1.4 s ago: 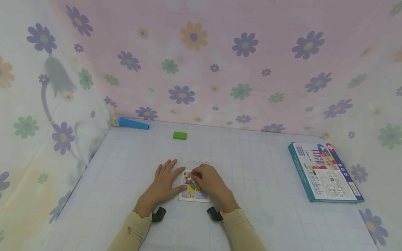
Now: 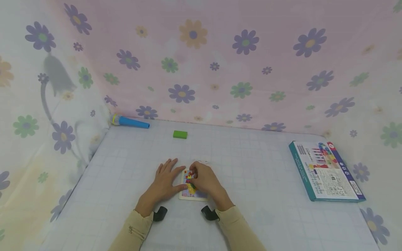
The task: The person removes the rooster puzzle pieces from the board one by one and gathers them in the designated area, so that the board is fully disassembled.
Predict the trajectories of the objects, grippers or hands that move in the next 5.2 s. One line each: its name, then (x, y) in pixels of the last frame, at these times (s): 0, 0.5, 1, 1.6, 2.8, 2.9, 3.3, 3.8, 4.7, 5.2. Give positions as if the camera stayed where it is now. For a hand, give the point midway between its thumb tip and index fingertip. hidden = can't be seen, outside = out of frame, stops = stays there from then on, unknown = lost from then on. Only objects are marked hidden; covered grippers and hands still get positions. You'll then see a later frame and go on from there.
rooster head puzzle piece: (189, 174) (189, 175) (199, 164) (207, 149) stops
right hand: (193, 177) (192, 176) (203, 164) (211, 149) (211, 149) (211, 149) (212, 155) (203, 177) stops

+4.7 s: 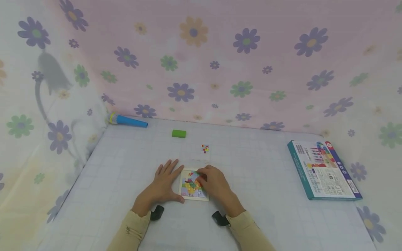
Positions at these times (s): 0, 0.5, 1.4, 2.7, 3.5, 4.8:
left hand: (188, 184) (187, 184) (187, 184) (188, 184) (187, 184) (193, 177)

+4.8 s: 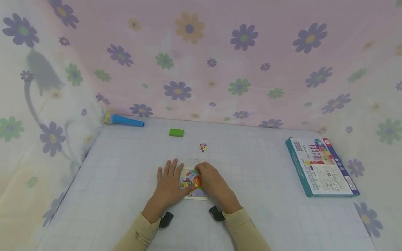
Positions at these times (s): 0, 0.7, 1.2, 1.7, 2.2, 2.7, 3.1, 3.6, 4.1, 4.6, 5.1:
lavender and teal puzzle piece: (193, 173) (193, 173) (193, 173) (194, 173) (192, 171) (210, 152) (213, 148) stops
right hand: (200, 174) (200, 174) (200, 174) (199, 174) (199, 172) (217, 153) (221, 147) (218, 148) (213, 164) (206, 178) (207, 178)

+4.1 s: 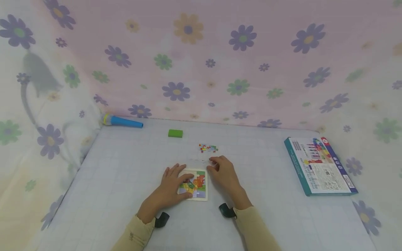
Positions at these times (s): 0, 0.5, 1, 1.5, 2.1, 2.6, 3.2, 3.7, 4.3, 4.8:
green and orange corner puzzle piece: (201, 176) (201, 176) (201, 176) (201, 176) (201, 175) (201, 174) (223, 151) stops
right hand: (212, 164) (206, 178) (206, 178) (207, 177) (207, 176) (206, 175) (228, 153) (228, 148) (218, 149) (223, 149)

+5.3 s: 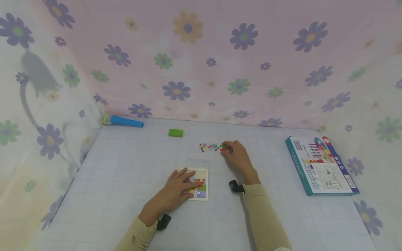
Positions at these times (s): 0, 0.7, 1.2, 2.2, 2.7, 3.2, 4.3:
left hand: (201, 191) (192, 183) (192, 183) (192, 183) (192, 183) (191, 183) (189, 179)
right hand: (226, 148) (194, 179) (190, 184) (189, 185) (190, 185) (190, 185) (183, 182)

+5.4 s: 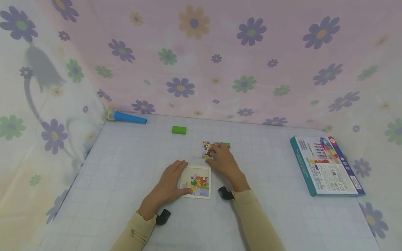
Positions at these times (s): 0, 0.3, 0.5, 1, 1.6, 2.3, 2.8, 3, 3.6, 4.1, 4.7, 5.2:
green and yellow rooster body puzzle piece: (195, 182) (195, 182) (195, 182) (195, 182) (195, 182) (198, 177) (207, 169) (211, 166) (218, 157) stops
right hand: (211, 157) (213, 157) (213, 157) (203, 178) (200, 183) (202, 177) (211, 170) (216, 166) (223, 158) stops

